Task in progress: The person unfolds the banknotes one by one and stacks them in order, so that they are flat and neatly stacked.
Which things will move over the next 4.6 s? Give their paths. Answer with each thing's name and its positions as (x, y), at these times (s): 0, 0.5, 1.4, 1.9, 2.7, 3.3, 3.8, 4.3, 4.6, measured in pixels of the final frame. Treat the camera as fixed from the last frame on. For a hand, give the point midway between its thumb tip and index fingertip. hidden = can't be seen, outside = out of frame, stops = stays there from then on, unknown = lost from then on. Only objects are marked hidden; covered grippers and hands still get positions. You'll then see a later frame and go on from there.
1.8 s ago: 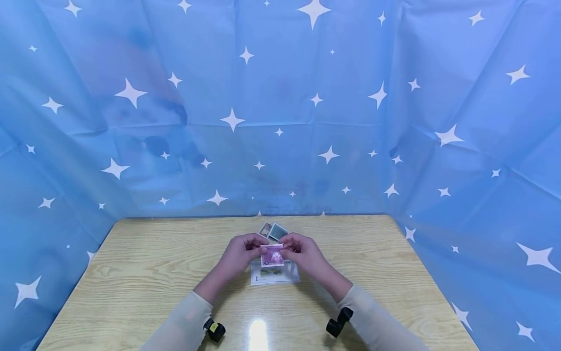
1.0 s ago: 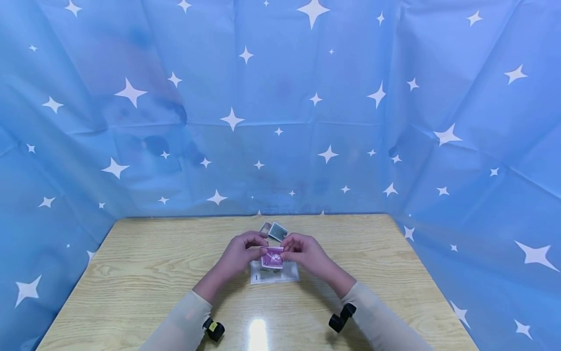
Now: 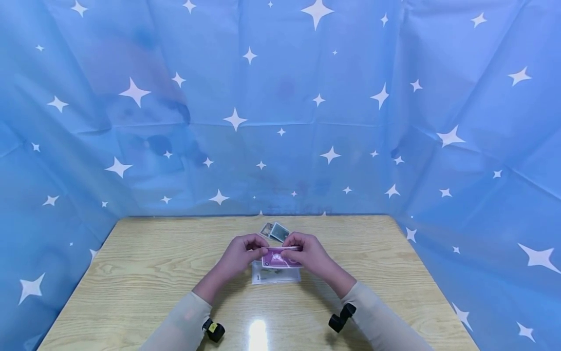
magenta banknote: (280, 257) (279, 256) (277, 256) (277, 263) (277, 268) stops
left hand: (274, 251) (270, 249) (268, 249) (269, 257) (270, 260) (269, 264) (267, 264) (267, 264) (270, 259)
right hand: (288, 252) (290, 249) (293, 249) (293, 255) (292, 261) (290, 263) (292, 264) (291, 264) (293, 258)

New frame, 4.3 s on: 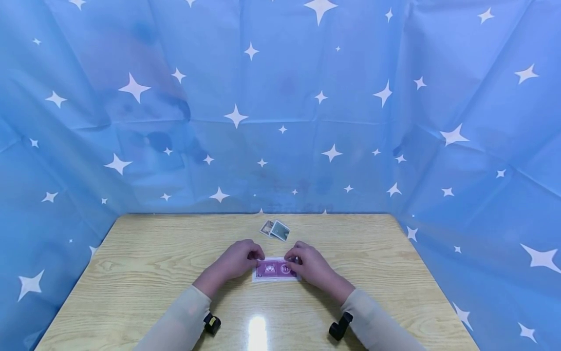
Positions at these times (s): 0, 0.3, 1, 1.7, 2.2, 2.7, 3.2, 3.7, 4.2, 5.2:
green banknote: (280, 231) (280, 231) (280, 231) (281, 232) (281, 231) (282, 234) (278, 238) (274, 247) (273, 252) (273, 253)
left hand: (268, 262) (270, 257) (283, 227) (285, 228) (284, 229) (283, 230) (284, 232) (279, 240) (278, 245) (276, 247)
right hand: (291, 263) (294, 256) (295, 233) (291, 233) (290, 234) (296, 231) (291, 232) (286, 239) (286, 244) (286, 248)

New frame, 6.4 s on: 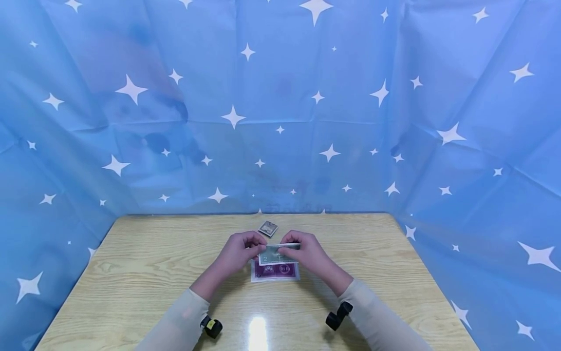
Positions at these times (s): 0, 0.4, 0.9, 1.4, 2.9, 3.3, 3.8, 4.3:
green banknote: (278, 253) (279, 254) (277, 254) (277, 256) (275, 266) stops
left hand: (272, 248) (271, 248) (269, 248) (271, 250) (272, 260) stops
right hand: (286, 249) (288, 247) (293, 247) (293, 249) (292, 259) stops

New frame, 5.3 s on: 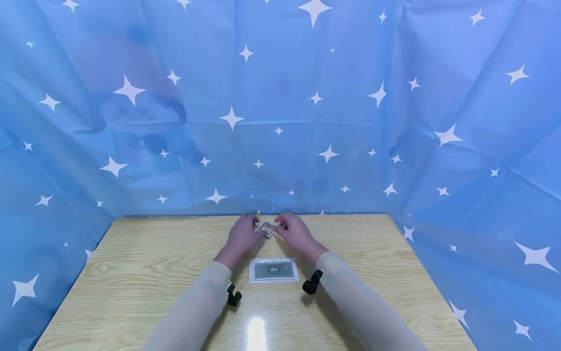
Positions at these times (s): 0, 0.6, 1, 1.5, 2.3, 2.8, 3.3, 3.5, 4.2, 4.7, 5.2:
beige banknote: (267, 230) (265, 229) (263, 229) (265, 228) (269, 231) (272, 244) (273, 254) stops
left hand: (269, 227) (271, 230) (272, 229) (270, 231) (270, 228) (274, 239) (277, 248) stops
right hand: (281, 226) (273, 225) (273, 227) (276, 229) (278, 226) (284, 238) (286, 248) stops

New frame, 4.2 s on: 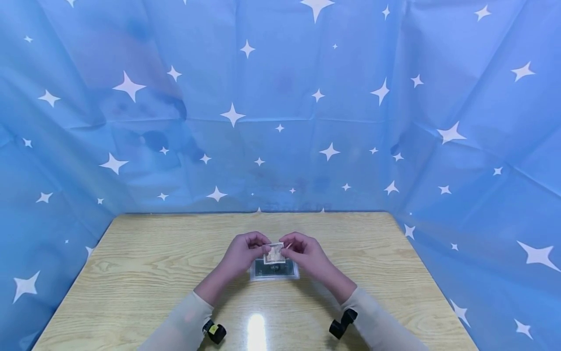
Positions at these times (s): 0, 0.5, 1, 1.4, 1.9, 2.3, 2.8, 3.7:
left hand: (277, 248) (277, 250) (277, 249) (277, 249) (274, 249) (270, 250) (269, 250) (271, 259)
right hand: (287, 247) (288, 250) (289, 248) (289, 250) (292, 248) (296, 249) (294, 252) (294, 256)

